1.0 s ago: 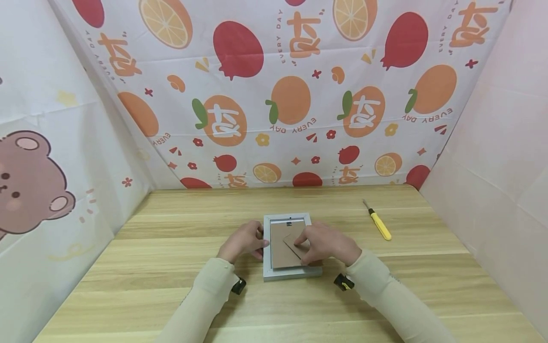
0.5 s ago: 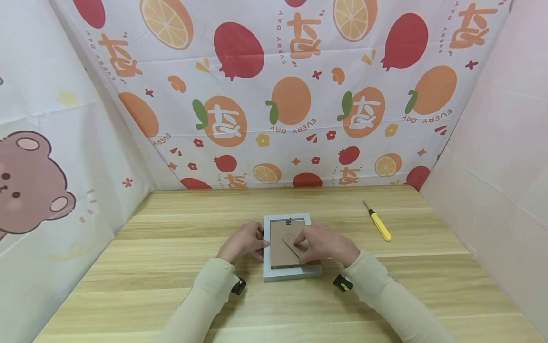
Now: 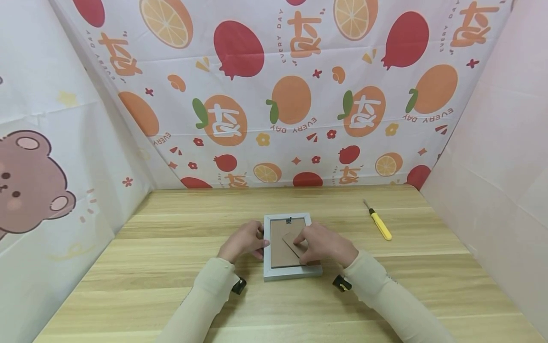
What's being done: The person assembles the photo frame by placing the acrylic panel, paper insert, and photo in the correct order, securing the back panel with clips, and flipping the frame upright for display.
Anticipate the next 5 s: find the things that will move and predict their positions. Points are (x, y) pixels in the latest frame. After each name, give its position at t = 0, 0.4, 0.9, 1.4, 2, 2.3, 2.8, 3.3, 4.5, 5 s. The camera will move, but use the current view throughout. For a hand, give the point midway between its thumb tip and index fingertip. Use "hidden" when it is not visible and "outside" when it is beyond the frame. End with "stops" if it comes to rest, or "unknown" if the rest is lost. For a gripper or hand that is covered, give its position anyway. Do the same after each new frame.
right hand: (283, 255) (284, 255) (283, 255) (283, 255) (283, 257) (282, 257) (281, 258) (281, 257) (361, 222) (362, 215)

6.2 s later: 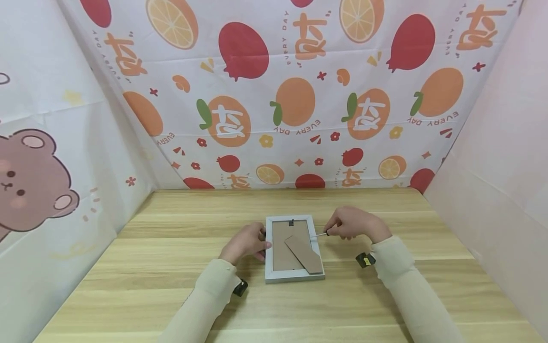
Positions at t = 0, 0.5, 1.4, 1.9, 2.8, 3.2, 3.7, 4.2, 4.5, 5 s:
yellow-handled screwdriver: (337, 231) (334, 234) (332, 231) (329, 229) (327, 226) (322, 226) (321, 226) (321, 226) (323, 225) (319, 216)
right hand: (313, 235) (312, 237) (316, 237) (317, 233) (307, 232) (303, 232) (301, 232) (300, 232) (303, 233) (296, 227)

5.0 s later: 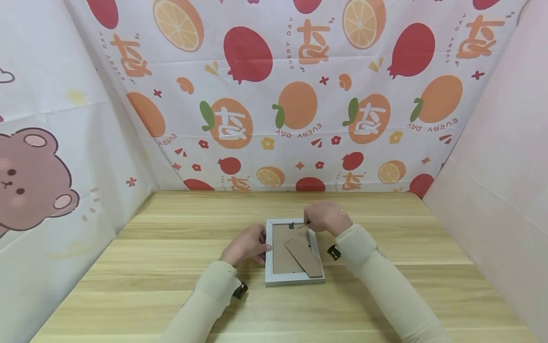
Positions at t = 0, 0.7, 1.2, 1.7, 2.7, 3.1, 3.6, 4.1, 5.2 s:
yellow-handled screwdriver: (320, 219) (316, 214) (315, 215) (314, 215) (311, 217) (311, 217) (315, 216) (310, 224) (298, 231)
right hand: (296, 230) (290, 222) (290, 222) (289, 222) (290, 223) (289, 223) (291, 226) (283, 233) (270, 240)

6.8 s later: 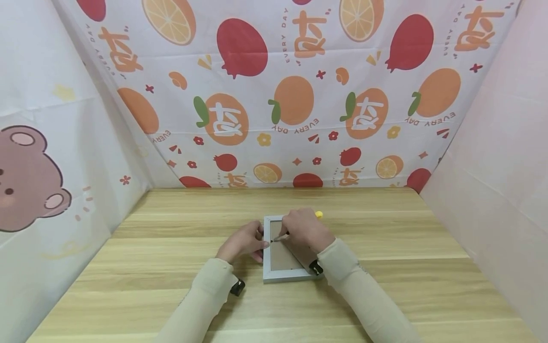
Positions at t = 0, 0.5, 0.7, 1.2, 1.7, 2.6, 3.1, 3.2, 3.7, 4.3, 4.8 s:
yellow-handled screwdriver: (296, 228) (298, 228) (302, 230) (314, 236) (315, 246) stops
right hand: (269, 238) (270, 241) (274, 243) (285, 250) (291, 260) stops

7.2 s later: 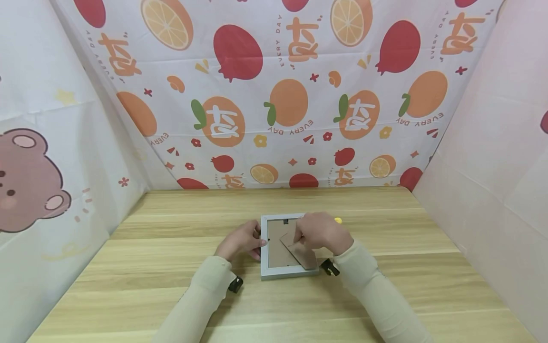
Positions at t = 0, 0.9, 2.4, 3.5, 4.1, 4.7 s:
yellow-handled screwdriver: (314, 233) (312, 224) (342, 219) (353, 222) stops
right hand: (286, 246) (289, 225) (324, 219) (335, 220) (337, 224) (315, 219)

